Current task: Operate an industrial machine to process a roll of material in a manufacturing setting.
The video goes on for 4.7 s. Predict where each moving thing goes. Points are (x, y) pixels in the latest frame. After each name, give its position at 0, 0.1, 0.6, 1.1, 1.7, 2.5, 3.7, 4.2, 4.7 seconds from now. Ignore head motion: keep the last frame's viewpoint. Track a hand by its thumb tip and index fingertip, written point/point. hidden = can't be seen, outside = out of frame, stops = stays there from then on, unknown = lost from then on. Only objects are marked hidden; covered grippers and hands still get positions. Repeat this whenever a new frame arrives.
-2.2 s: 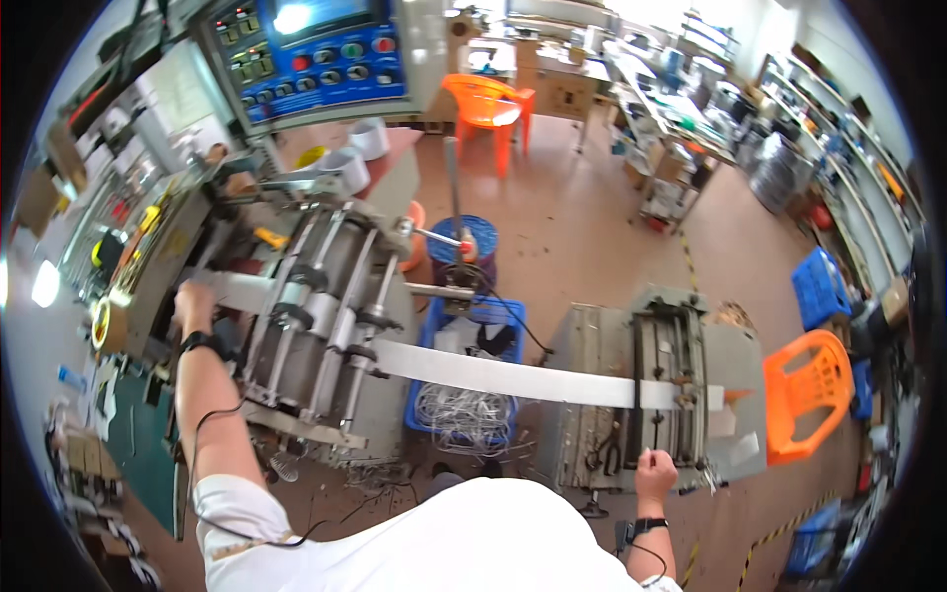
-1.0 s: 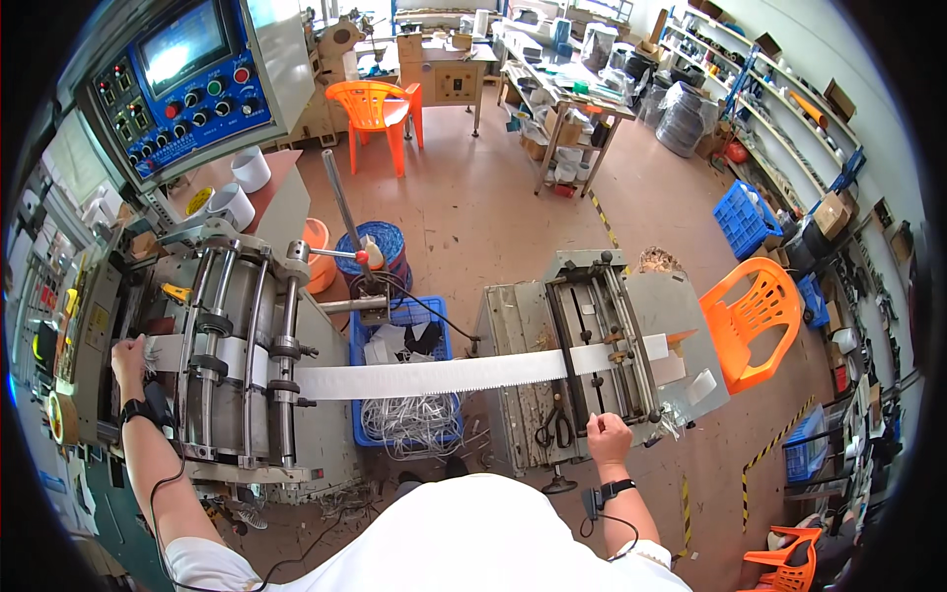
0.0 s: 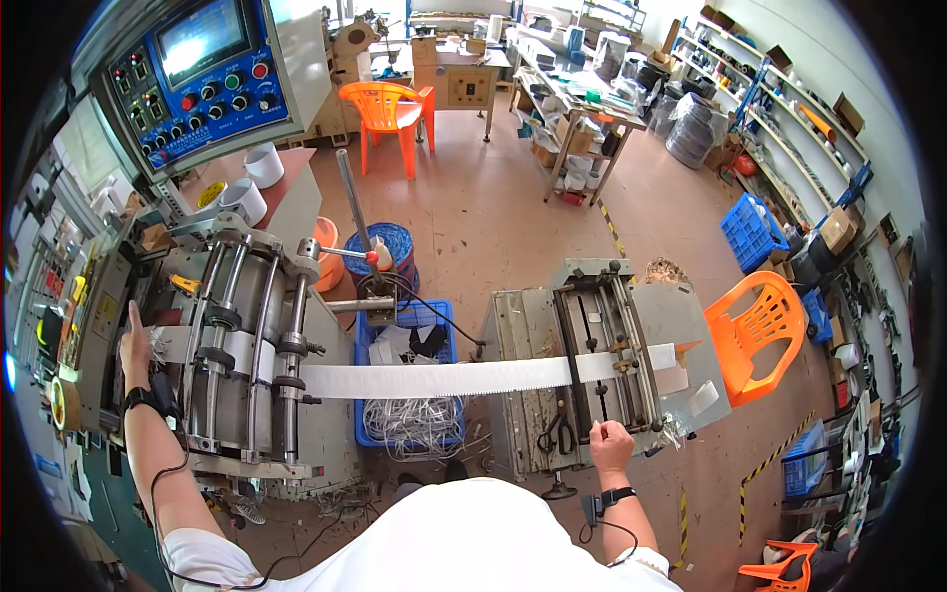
fringed translucent waste trim: (155, 346) (157, 346) (156, 360) (137, 377) (143, 355) (151, 346) stops
left hand: (139, 316)/(140, 334) (136, 319)/(141, 331) (158, 323)/(154, 323) (153, 341)/(158, 332) (140, 341)/(141, 345) (138, 326)/(132, 329) (139, 329)/(142, 326) (125, 323)/(122, 306) (126, 333)/(123, 315)

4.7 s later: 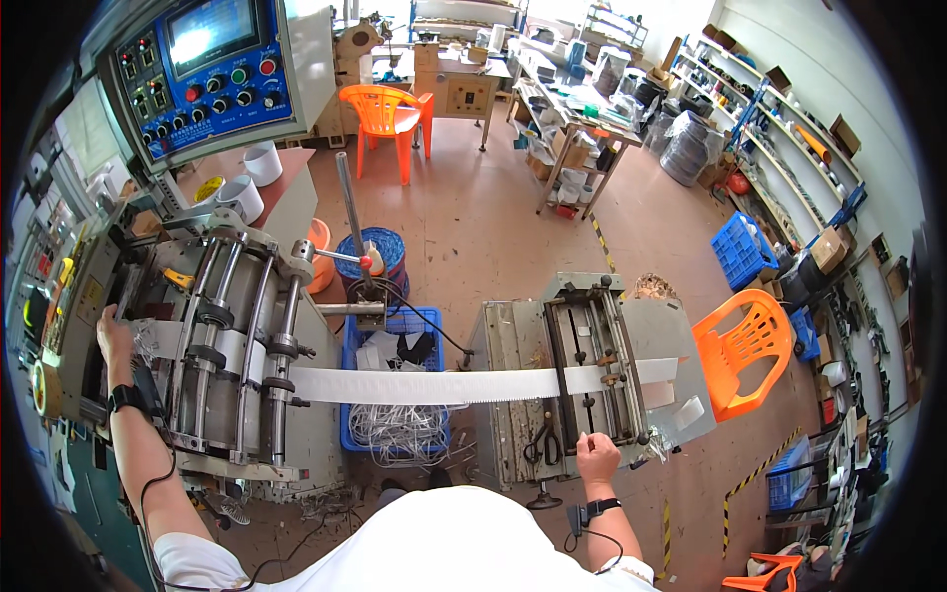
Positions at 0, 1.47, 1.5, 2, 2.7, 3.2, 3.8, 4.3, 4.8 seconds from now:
fringed translucent waste trim: (144, 343) (147, 341) (147, 341) (121, 347) (121, 331) (136, 340) (141, 341) (115, 365) (116, 359)
thin white edge trim strip: hidden hidden hidden hidden (472, 406) (412, 460) hidden hidden hidden
left hand: (115, 326)/(112, 307) (148, 334)/(151, 323) (149, 334)/(153, 322) (118, 368)/(115, 367) (131, 335)/(119, 344) (132, 325)/(131, 325) (140, 321)/(141, 319) (129, 356)/(127, 354) (123, 334)/(125, 335)
right hand: (584, 435)/(589, 445) (590, 431)/(595, 442) (590, 431)/(595, 442) (592, 434)/(596, 444) (486, 417)/(482, 415) (423, 479)/(427, 482) (456, 442)/(455, 409) (543, 421)/(548, 398) (585, 429)/(592, 437)

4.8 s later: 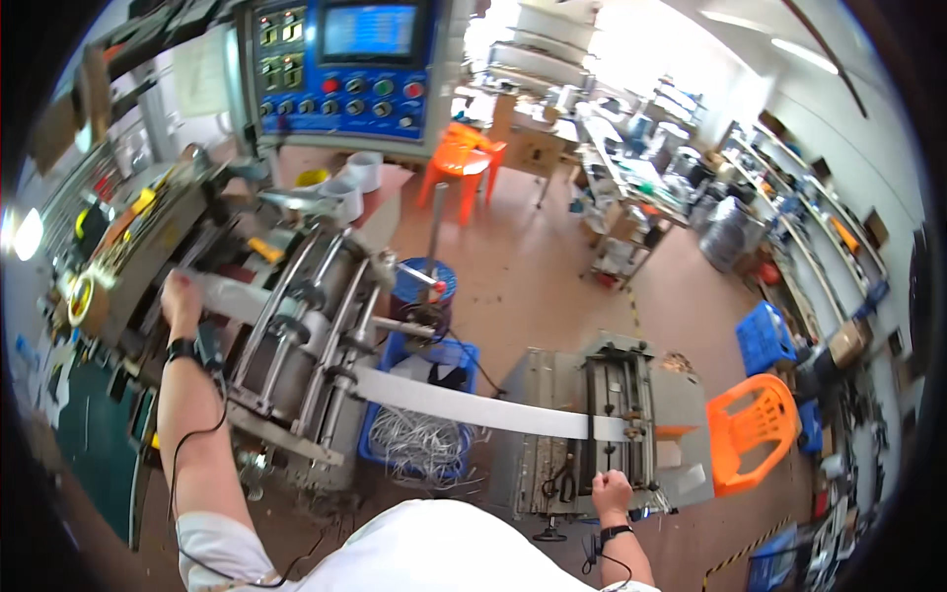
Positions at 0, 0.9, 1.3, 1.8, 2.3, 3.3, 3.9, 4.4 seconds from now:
fringed translucent waste trim: (170, 302) (192, 285) (189, 281) (205, 281) (188, 315) (170, 306) (178, 302) (171, 320)
left hand: (186, 281)/(187, 283) (230, 259)/(223, 262) (229, 259)/(223, 261) (234, 262)/(229, 263) (223, 279)/(222, 278) (207, 251)/(191, 245) (220, 267)/(216, 269) (212, 282)/(208, 284)

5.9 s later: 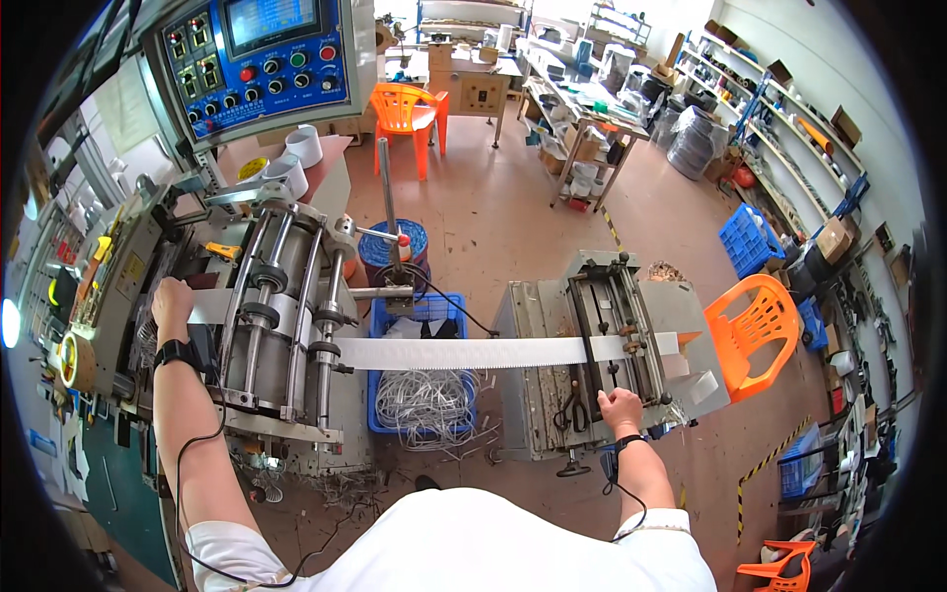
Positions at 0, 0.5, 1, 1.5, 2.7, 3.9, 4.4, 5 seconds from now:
fringed translucent waste trim: (149, 326) (148, 325) (149, 328) (148, 326) (146, 368) (143, 333) stops
left hand: (181, 280)/(177, 288) (184, 282)/(176, 291) (188, 282)/(179, 292) (189, 283)/(179, 291) (165, 317)/(164, 320) (176, 289)/(178, 287) (181, 279)/(176, 290) (183, 277)/(179, 283)

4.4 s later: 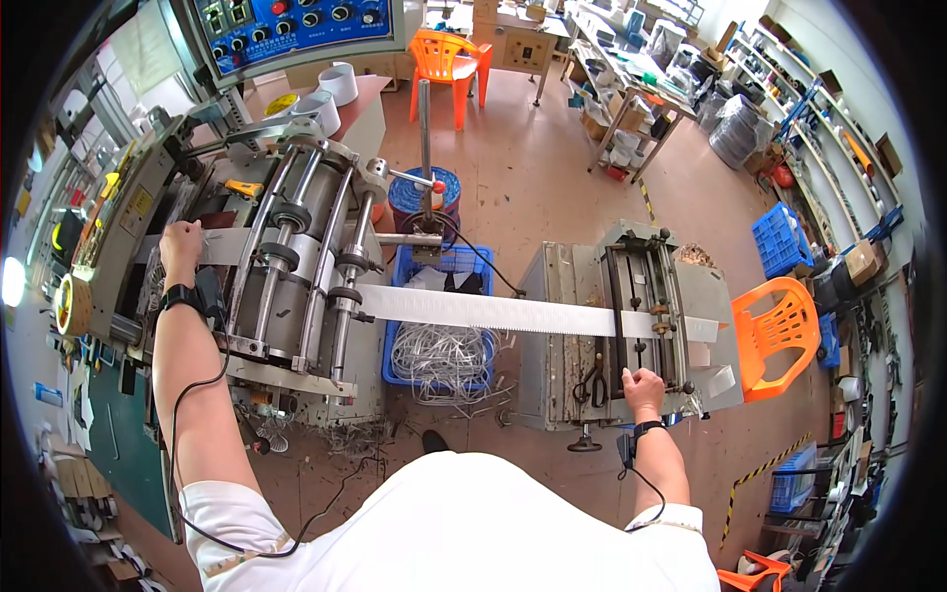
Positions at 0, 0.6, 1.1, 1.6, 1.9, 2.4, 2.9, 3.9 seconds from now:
fringed translucent waste trim: (154, 275) (155, 275) (159, 271) (153, 280) (152, 278) (155, 286) (156, 298) (153, 280)
thin white edge trim strip: hidden hidden hidden (467, 344) (452, 369) hidden hidden hidden
left hand: (198, 219)/(192, 230) (200, 217)/(195, 223) (198, 229)/(203, 223) (198, 231)/(194, 237) (199, 236)/(195, 238) (189, 258)/(192, 253) (173, 260)/(173, 259) (191, 234)/(189, 237)
right hand: (626, 370)/(635, 382) (627, 370)/(635, 383) (626, 375)/(633, 382) (470, 348)/(464, 346) (435, 397)/(437, 401) (496, 373)/(499, 359) (528, 383)/(528, 378) (636, 374)/(637, 379)

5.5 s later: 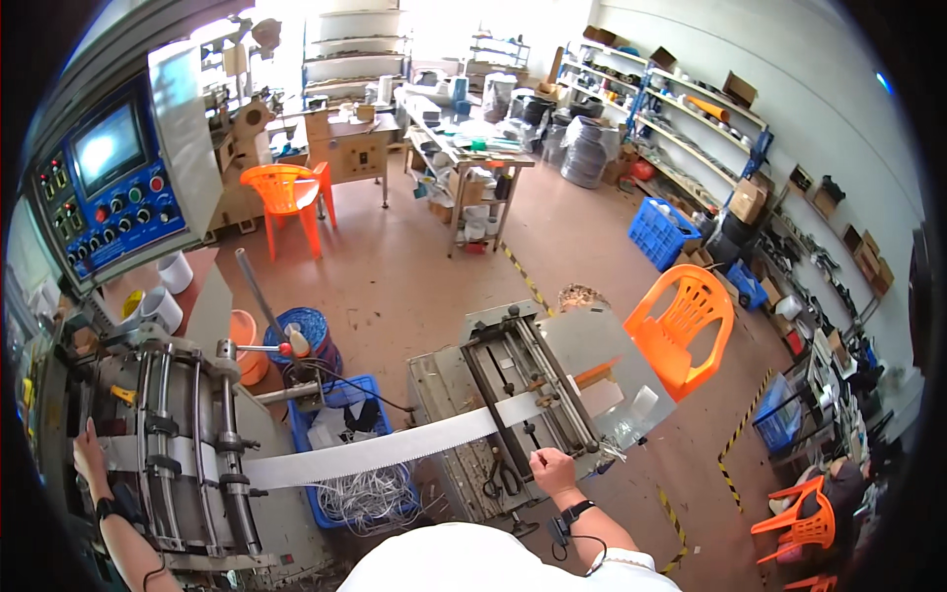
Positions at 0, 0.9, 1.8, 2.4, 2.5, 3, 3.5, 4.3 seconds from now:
fringed translucent waste trim: (107, 462) (90, 475) (102, 495) (137, 550) (137, 541) (138, 488) (129, 500) (100, 503)
thin white edge trim strip: hidden hidden hidden hidden (406, 506) (396, 515) (397, 513) (331, 490)
left hand: (87, 422)/(91, 443) (77, 445)/(74, 437) (76, 489)/(78, 488) outside outside (122, 458)/(118, 444) (117, 481)/(120, 463) unknown
right hand: (535, 453)/(538, 457) (535, 453)/(538, 458) (475, 464)/(479, 467) (414, 485)/(418, 485) (401, 488)/(405, 487) (404, 500)/(409, 501) (410, 501)/(415, 500) (334, 494)/(337, 492)

